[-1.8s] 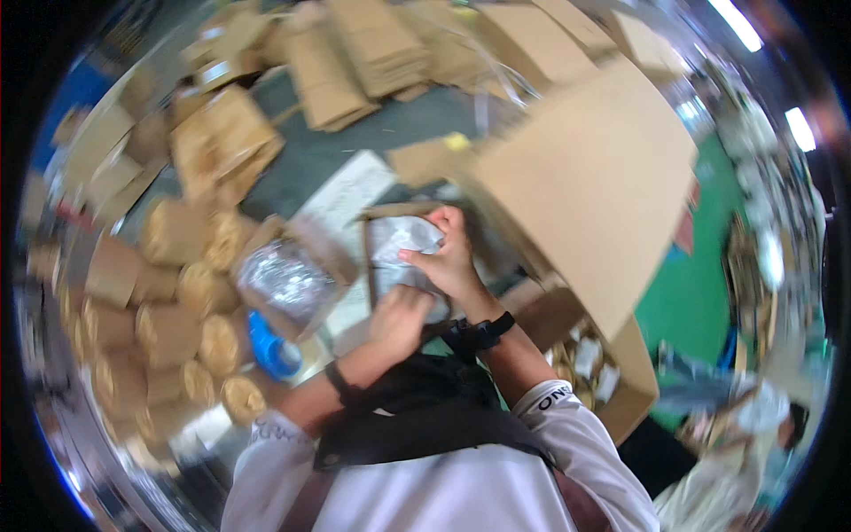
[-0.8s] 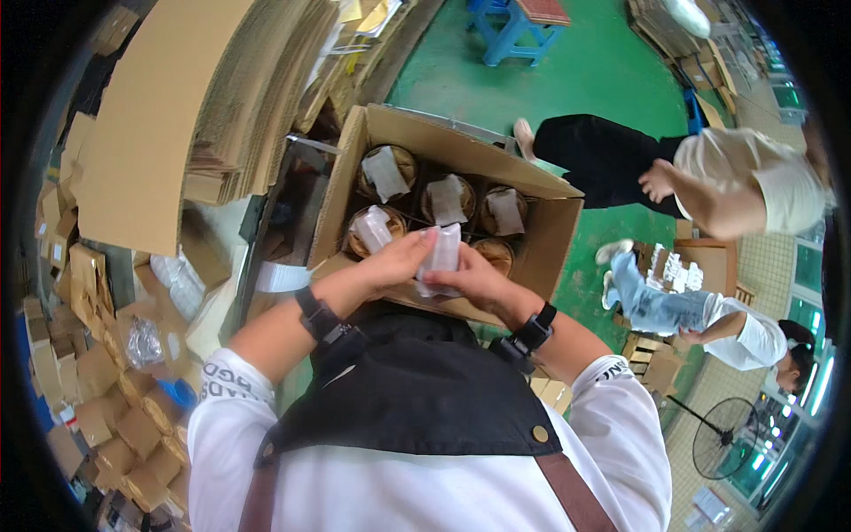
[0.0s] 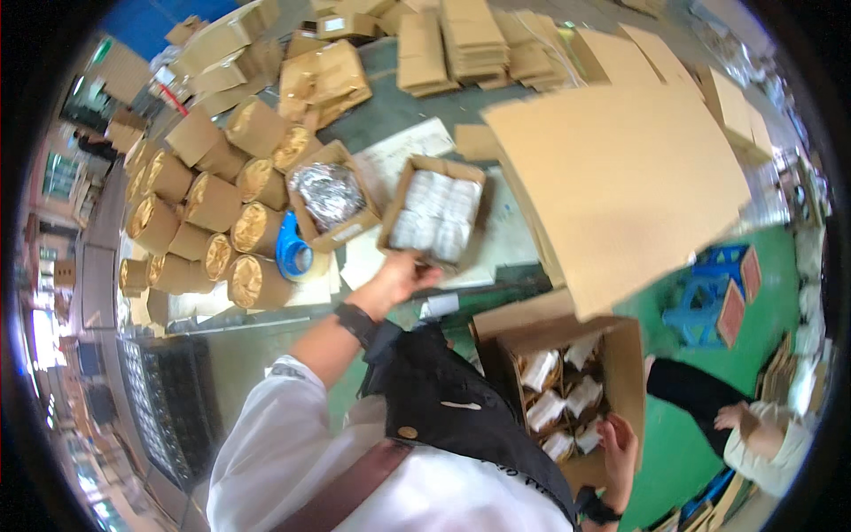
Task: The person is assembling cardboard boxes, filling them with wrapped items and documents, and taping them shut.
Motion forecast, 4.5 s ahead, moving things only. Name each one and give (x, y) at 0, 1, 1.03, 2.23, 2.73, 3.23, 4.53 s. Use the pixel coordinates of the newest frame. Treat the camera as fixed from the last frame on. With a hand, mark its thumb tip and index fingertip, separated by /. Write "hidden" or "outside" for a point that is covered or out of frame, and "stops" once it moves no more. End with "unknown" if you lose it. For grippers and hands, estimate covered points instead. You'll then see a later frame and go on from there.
small cardboard box of white packets: (435, 214) (464, 149) stops
small cardboard box of shiny bagged parts: (330, 196) (373, 197) (382, 200) stops
blue tape dispenser: (294, 249) (303, 244) (307, 244) (324, 192) stops
long white label strip: hidden hidden hidden (445, 278) (437, 379) (449, 443) (417, 369)
left hand: (417, 246)/(426, 253) (337, 276)/(328, 264) (337, 277)/(330, 264) (437, 285)/(428, 280) (434, 457)/(441, 453) (464, 353)/(481, 340) (431, 376)/(428, 368)
right hand: (602, 426)/(603, 418) (403, 244)/(405, 239) (410, 249)/(412, 245) (454, 496)/(459, 494) (442, 381)/(449, 382) (465, 520)/(464, 522) (433, 387)/(440, 377)

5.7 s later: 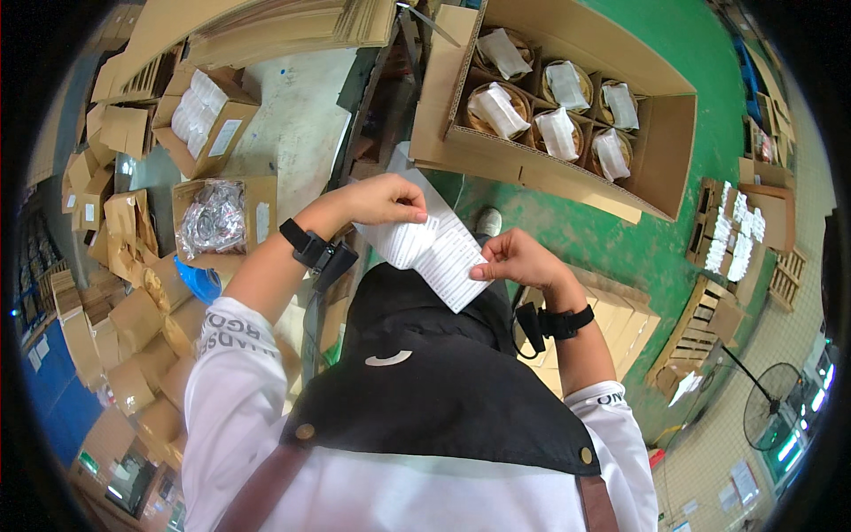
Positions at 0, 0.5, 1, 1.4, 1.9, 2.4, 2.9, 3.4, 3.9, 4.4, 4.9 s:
long white label strip: (432, 246) (587, 208) (176, 95) (219, 203) (366, 159) (412, 155) (411, 147) (393, 177) (434, 133) (412, 131) (416, 139)
left hand: (421, 219)/(416, 218) (478, 301)/(511, 254) (423, 247)/(433, 228) (240, 222)/(257, 188) (420, 165)/(319, 153) (505, 184)/(494, 154) (438, 186)/(469, 156) (462, 217)/(421, 200) (509, 156)/(494, 136) (475, 152)/(509, 140) (473, 160)/(505, 146)
right hand: (474, 277)/(486, 275) (634, 263)/(640, 230) unknown

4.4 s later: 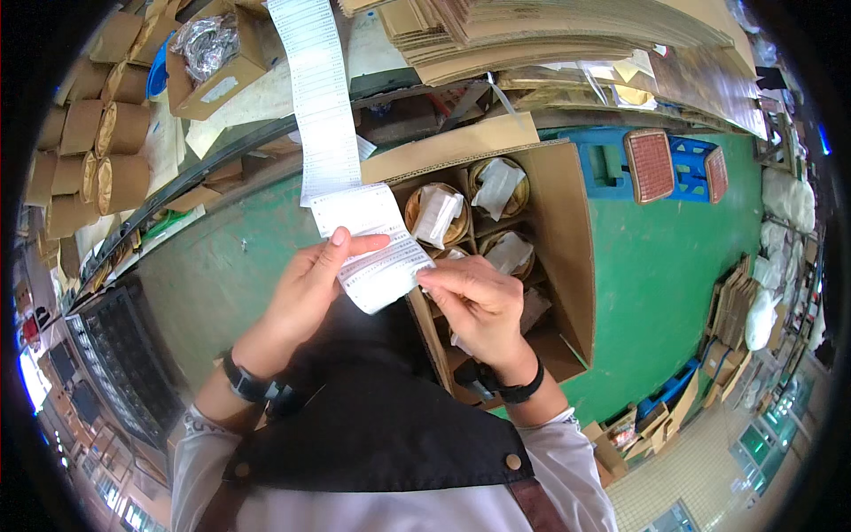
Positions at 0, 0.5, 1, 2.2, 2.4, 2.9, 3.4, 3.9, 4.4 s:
long white label strip: (332, 166) (331, 173) (309, 184) (336, 202) (334, 220) (340, 214) (346, 210) (344, 215) (312, 199)
left hand: (343, 230)/(387, 247) (339, 233)/(383, 246) (340, 265)/(332, 219) (357, 298)/(351, 238) (364, 323)/(369, 268) (342, 269)/(382, 282) (348, 280)/(392, 301) (345, 285)/(398, 303) (346, 288)/(356, 265)
right hand: (428, 285)/(422, 267) (435, 288)/(435, 277) (492, 196)/(523, 172) (457, 275)/(488, 239) (412, 329)/(408, 282) (415, 332)/(412, 320) (424, 334)/(424, 322) (426, 344)/(431, 336) (514, 256)/(526, 248)

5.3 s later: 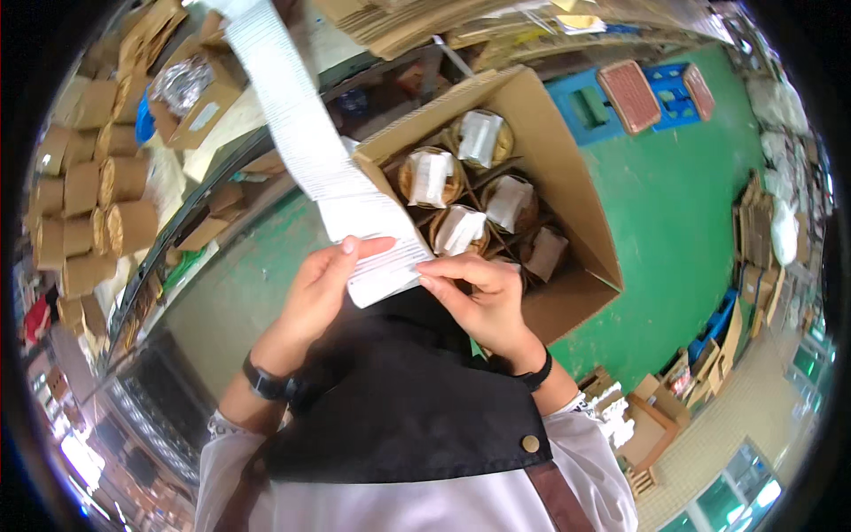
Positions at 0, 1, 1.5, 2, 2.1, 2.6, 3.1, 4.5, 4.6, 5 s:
long white label strip: (323, 166) (306, 154) (319, 157) (291, 142) (280, 139) (278, 95) outside (227, 23) (235, 7) (235, 7)
left hand: (354, 242)/(389, 247) (337, 229)/(346, 206) (353, 256)/(365, 228) (280, 200)/(320, 197) (271, 197)/(312, 192) (276, 204)/(299, 189) unknown
right hand: (429, 280)/(420, 268) (550, 244)/(565, 230) (403, 260)/(395, 215) (508, 270)/(507, 267) (506, 280)/(507, 275) (491, 287)/(505, 280) (526, 284)/(534, 274) (237, 70)/(252, 65) (242, 73)/(257, 59) (254, 101)/(269, 79)

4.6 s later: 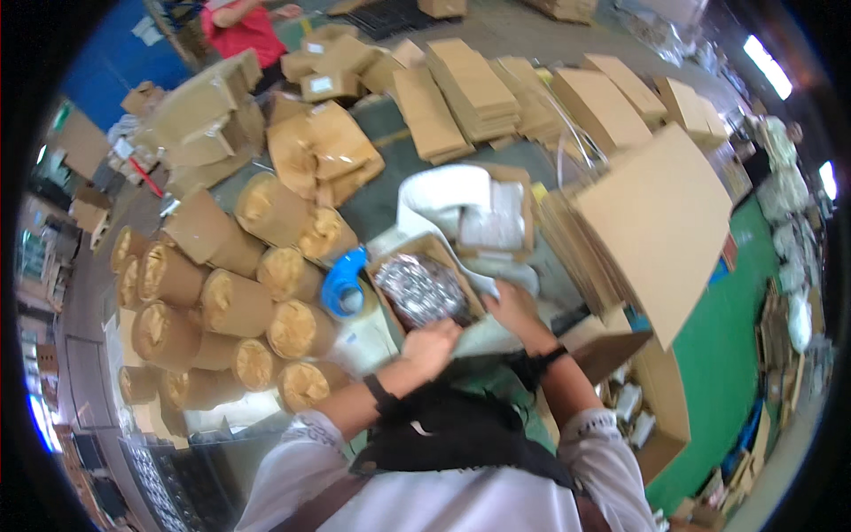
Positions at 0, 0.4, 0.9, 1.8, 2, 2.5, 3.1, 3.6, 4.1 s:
left hand: (452, 343)/(456, 336) (466, 339)/(467, 315) (451, 430)/(451, 421) (461, 347)/(461, 339) (463, 348)/(466, 337) (401, 372)/(397, 370) (483, 485)/(503, 470) outside outside
right hand: (487, 298)/(496, 287) (534, 350)/(542, 333) (515, 435)/(512, 416) outside outside (495, 524)/(492, 524) (528, 481)/(532, 475) (499, 400)/(497, 388) (385, 206)/(380, 197)

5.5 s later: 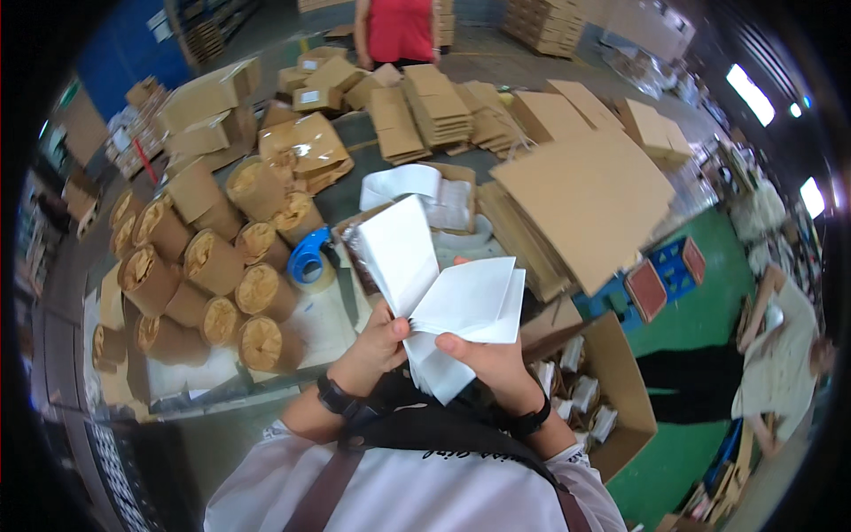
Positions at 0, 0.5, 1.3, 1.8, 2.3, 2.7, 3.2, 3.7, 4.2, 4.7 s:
folded stack of white label sheets: (436, 299) (527, 358) (523, 353) (529, 354) (533, 354) (535, 356) (534, 363) (532, 364) (530, 363) (480, 356)
left hand: (405, 320)/(436, 275) (478, 339)/(518, 324) (508, 366)/(517, 335) unknown
right hand: (438, 337)/(467, 267) (522, 386)/(559, 335) (528, 374)/(555, 330) (519, 380)/(552, 326) (519, 380)/(547, 323) (523, 380)/(545, 324) (519, 384)/(535, 337) (518, 383)/(532, 339) (516, 383)/(531, 337) (498, 382)/(508, 341)

